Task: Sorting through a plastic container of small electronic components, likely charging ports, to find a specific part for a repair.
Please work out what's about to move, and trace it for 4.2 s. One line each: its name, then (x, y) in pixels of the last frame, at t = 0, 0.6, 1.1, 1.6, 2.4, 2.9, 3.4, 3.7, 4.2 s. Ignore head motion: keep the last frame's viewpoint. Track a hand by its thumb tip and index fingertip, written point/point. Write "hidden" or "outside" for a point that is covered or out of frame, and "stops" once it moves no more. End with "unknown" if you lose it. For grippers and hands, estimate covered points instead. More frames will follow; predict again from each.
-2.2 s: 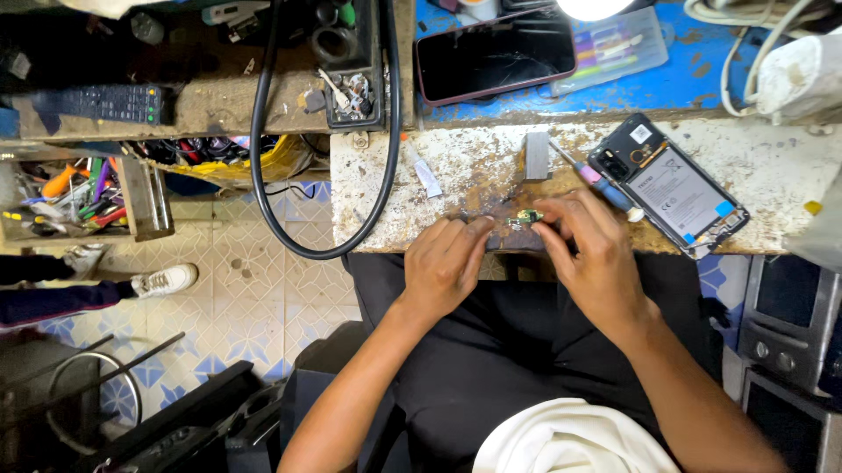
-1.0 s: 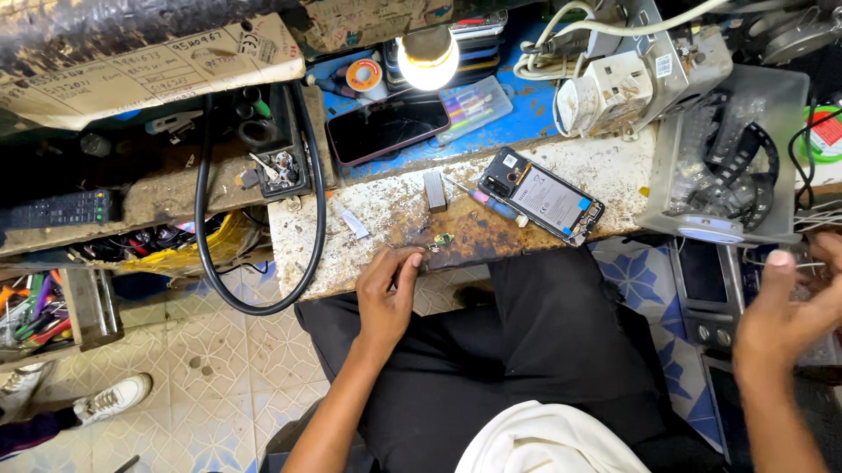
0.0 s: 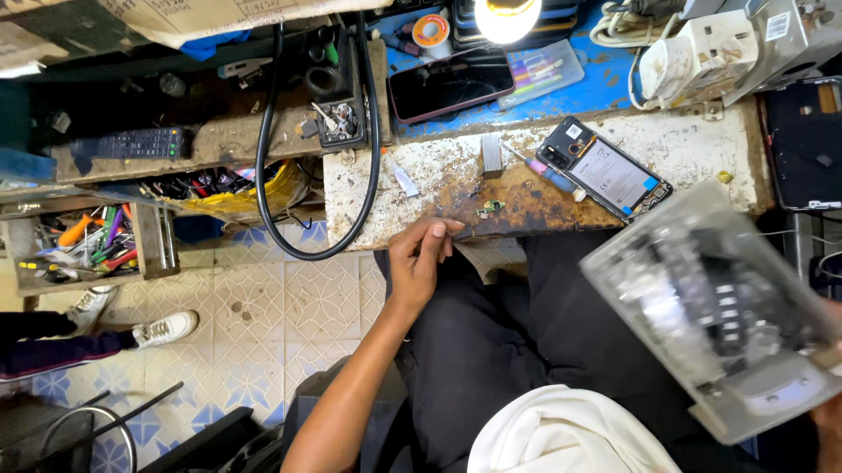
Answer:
clear plastic parts container: (721, 313) (511, 326) (505, 320) (506, 319) (503, 319) (507, 321) (508, 319) (504, 317) (501, 315)
short black component strip: hidden (501, 316) (497, 308) (491, 305) (479, 300) (465, 277) stops
left hand: (444, 227)/(465, 229) (466, 298)/(476, 293) (465, 295)/(476, 285) (450, 293)/(466, 276) (464, 312)/(482, 298) (465, 343)/(460, 333) (460, 340)/(452, 346) (468, 345)/(473, 352) (463, 333)/(478, 344)
right hand: (815, 333)/(789, 294) (560, 297)/(555, 274) (547, 302)/(538, 296) (550, 351)/(530, 333) (548, 327)/(535, 334) (533, 348)/(530, 338) (574, 286)/(574, 280) (558, 303)/(553, 298) (540, 330)/(526, 327)

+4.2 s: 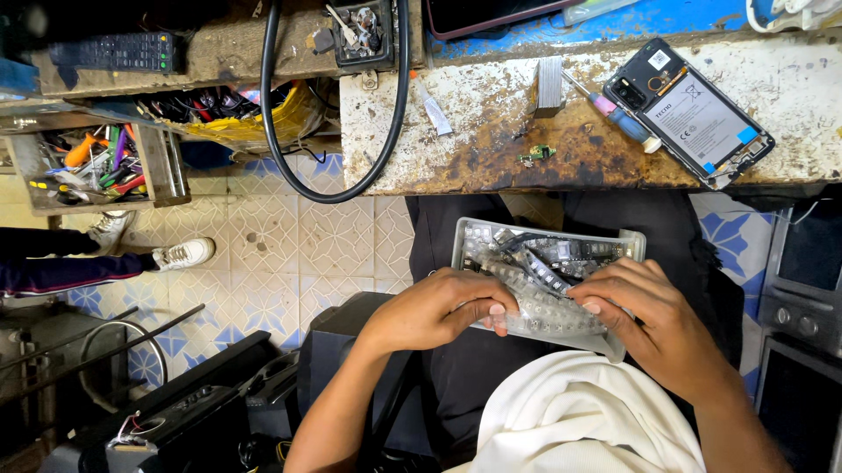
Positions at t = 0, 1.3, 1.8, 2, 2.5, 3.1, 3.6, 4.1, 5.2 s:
long clear component strip: (542, 307) (526, 298) (536, 281) (538, 280) (545, 277) (546, 278) (545, 280) (539, 281) hidden
left hand: (502, 305)/(517, 317) (458, 294)/(470, 284) (503, 291)/(493, 288) (518, 304)/(499, 303) (529, 324)/(526, 313) (530, 337)/(518, 336) (525, 338)/(514, 338) (524, 336)/(513, 337) (547, 355)/(532, 327)
right hand: (590, 306)/(571, 299) (551, 329)/(561, 294) (570, 299)/(578, 296) (577, 291)/(583, 288) (588, 283)/(594, 279) (588, 282)/(595, 279) (587, 284)/(589, 279) (579, 324)/(572, 319) (570, 337)/(575, 333)

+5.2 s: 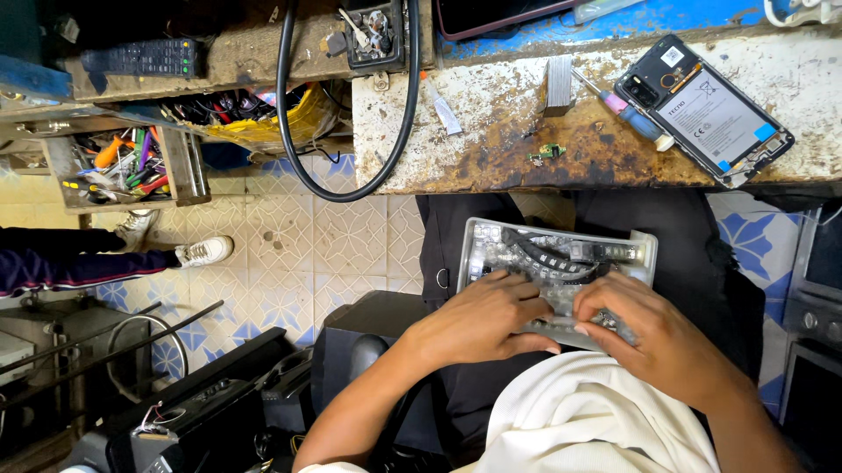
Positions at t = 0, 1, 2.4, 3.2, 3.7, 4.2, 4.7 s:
short clear component strip: (566, 322) (570, 295) (552, 295) (550, 293) (546, 286) (550, 286) (524, 286)
left hand: (554, 350)/(540, 323) (552, 296)/(579, 293) (550, 298)/(563, 298) (547, 309)/(560, 286) (540, 309)/(558, 287) (542, 291)/(565, 292) (520, 262)/(538, 275)
right hand: (578, 333)/(583, 329) (587, 297)/(587, 284) (561, 294)/(559, 289) (555, 291)/(561, 281) (550, 287)/(554, 276) (552, 281)/(556, 281) (533, 295)/(533, 305)

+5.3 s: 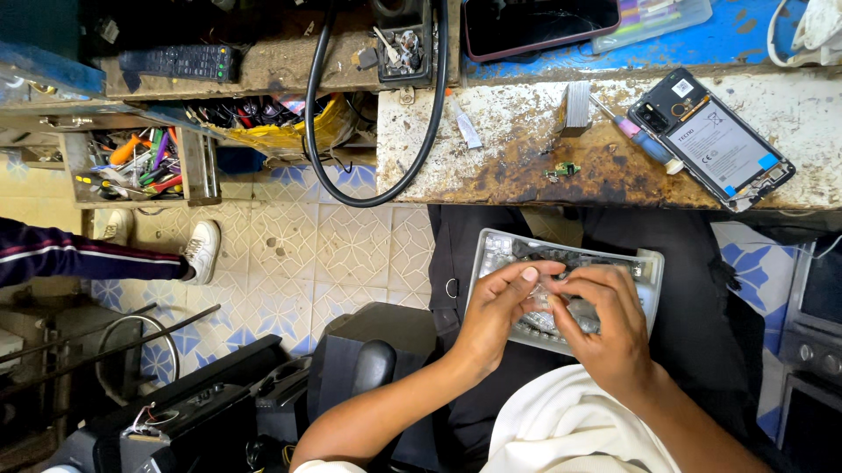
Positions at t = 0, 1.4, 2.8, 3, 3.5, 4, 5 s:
left hand: (533, 271)/(557, 267) (524, 303)/(533, 298) (536, 299)/(530, 283) (539, 309)/(532, 285) (537, 298)/(525, 285) stops
right hand: (552, 297)/(559, 289) (589, 342)/(599, 329) (585, 327)/(600, 328) (584, 320)/(595, 318) (567, 347)/(564, 336) (545, 366)/(529, 331) (572, 334)/(565, 325)

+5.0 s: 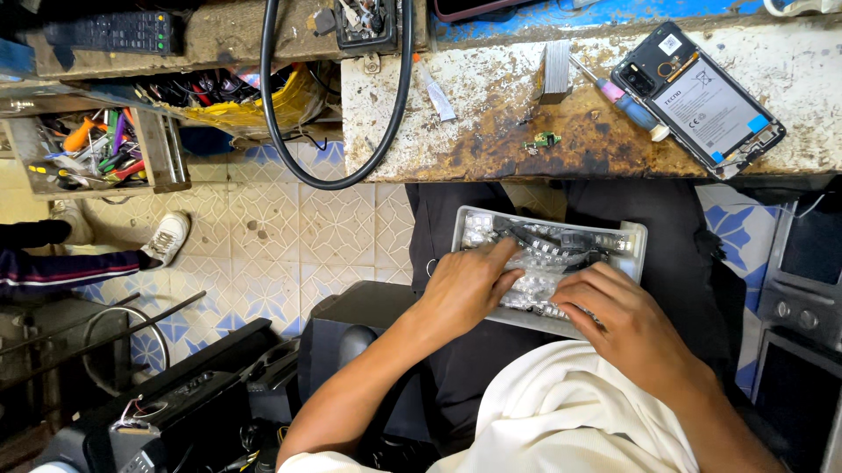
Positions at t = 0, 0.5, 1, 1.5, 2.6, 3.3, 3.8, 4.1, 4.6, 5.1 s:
short black component strip: (541, 244) (541, 244) (541, 244) (553, 252) (551, 266) (548, 263) (530, 265) (530, 265) (530, 265) (524, 250)
long black component strip: hidden hidden hidden hidden (548, 235) (548, 235) (531, 239) (542, 238) (555, 231) hidden
left hand: (520, 274)/(507, 263) (521, 296)/(510, 284) (500, 311)/(506, 307) (509, 288)/(531, 234) (502, 301)/(519, 281) (499, 311)/(504, 308) (506, 320)/(521, 301) (508, 320)/(526, 294) (507, 320)/(529, 286) (494, 319)/(507, 296)
right hand: (557, 311)/(550, 303) (611, 273)/(600, 263) (648, 249)/(626, 235) (643, 261)/(605, 246) (603, 285)/(575, 274) (599, 277)/(573, 263) (563, 280)/(550, 252) (573, 274)/(560, 255) (609, 266)/(588, 253) (544, 280)/(535, 265)

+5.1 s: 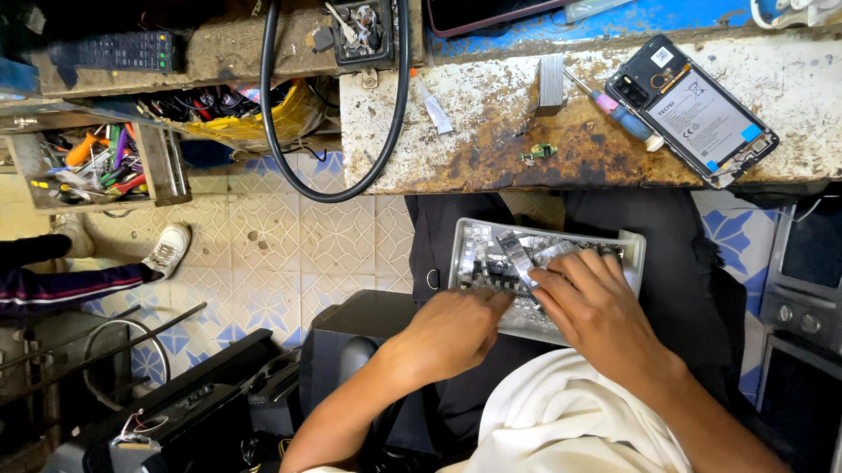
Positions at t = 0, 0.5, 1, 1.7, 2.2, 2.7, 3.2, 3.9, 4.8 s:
black strip of silver ports: (510, 282) (509, 284) (516, 292) (519, 291) (513, 282) (525, 255) (509, 262) hidden hidden
left hand: (492, 329)/(505, 306) (488, 341)/(494, 315) (484, 347)/(494, 311) (486, 346)/(499, 305) (486, 346)/(497, 313) (484, 346)/(495, 316) (485, 348)/(496, 312) (472, 289)/(480, 271) (475, 274)/(479, 284)
right hand: (542, 290)/(532, 275) (520, 292)/(517, 266) (553, 281)/(531, 259) (537, 309)/(539, 277) (541, 305)/(540, 279) (547, 278)/(544, 266) (526, 310)/(523, 298) (531, 294)/(520, 290) (517, 311)/(526, 294)

